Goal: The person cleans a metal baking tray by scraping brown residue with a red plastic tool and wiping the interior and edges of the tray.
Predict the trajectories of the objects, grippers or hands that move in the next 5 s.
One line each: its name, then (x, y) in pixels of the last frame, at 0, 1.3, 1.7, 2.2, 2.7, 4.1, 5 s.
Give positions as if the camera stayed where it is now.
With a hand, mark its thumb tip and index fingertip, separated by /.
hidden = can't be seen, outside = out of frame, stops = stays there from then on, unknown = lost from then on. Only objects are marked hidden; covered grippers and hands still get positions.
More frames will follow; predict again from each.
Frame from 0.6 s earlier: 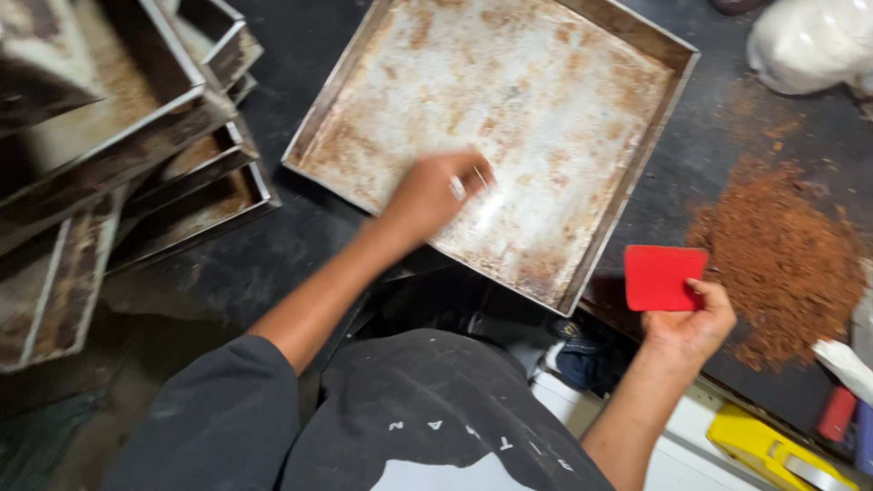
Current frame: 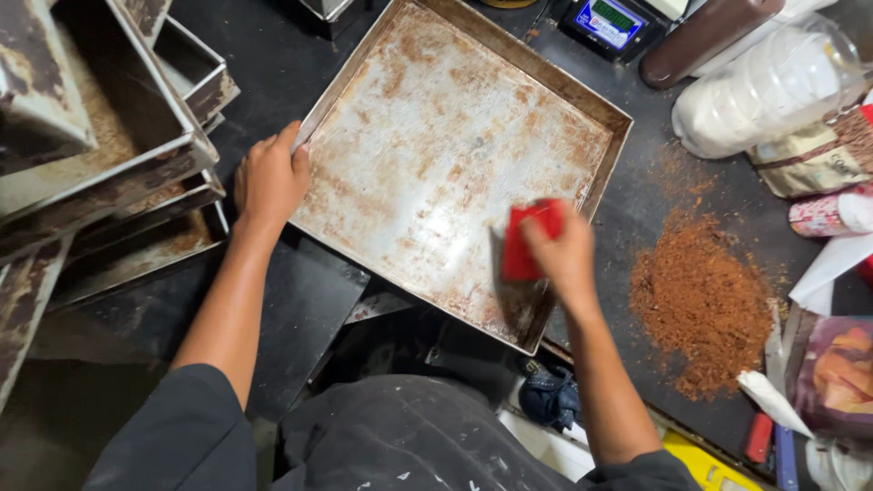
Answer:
red plastic scraper: (532, 240) (407, 80) (324, 198) (486, 321) outside hidden outside
square metal baking tray with rusty speckles: (457, 161) (486, 147) (492, 164) (459, 187) (545, 220) hidden hidden
left hand: (305, 150)/(298, 125) (306, 118)/(313, 115) (270, 108)/(306, 121) (320, 148)/(300, 140) (388, 191)/(399, 174) unknown
right hand: (530, 222)/(535, 212) (390, 65)/(400, 49) (305, 211)/(319, 184) (485, 314)/(496, 316) (833, 408)/(860, 396) unknown

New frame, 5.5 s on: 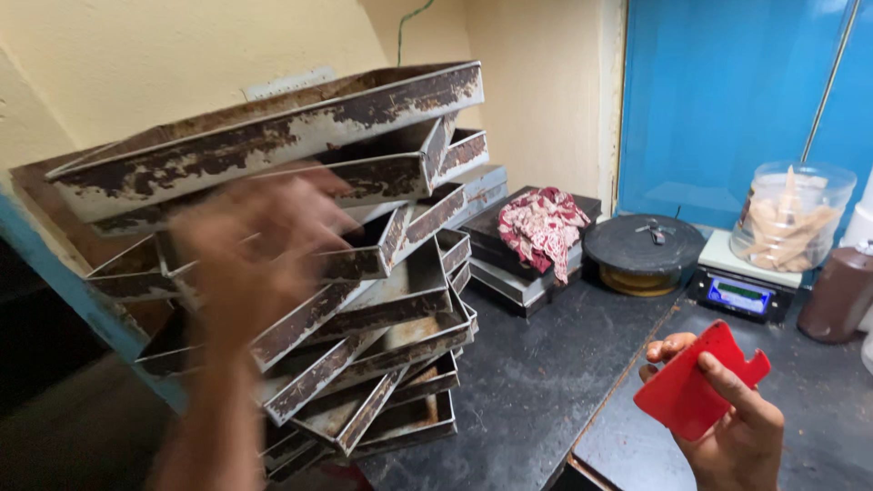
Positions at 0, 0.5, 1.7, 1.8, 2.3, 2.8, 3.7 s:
red plastic scraper: (698, 382) outside outside hidden hidden hidden hidden
left hand: (322, 193)/(329, 215) (621, 485)/(630, 471) outside outside outside outside outside
right hand: (713, 361)/(684, 344) outside outside unknown

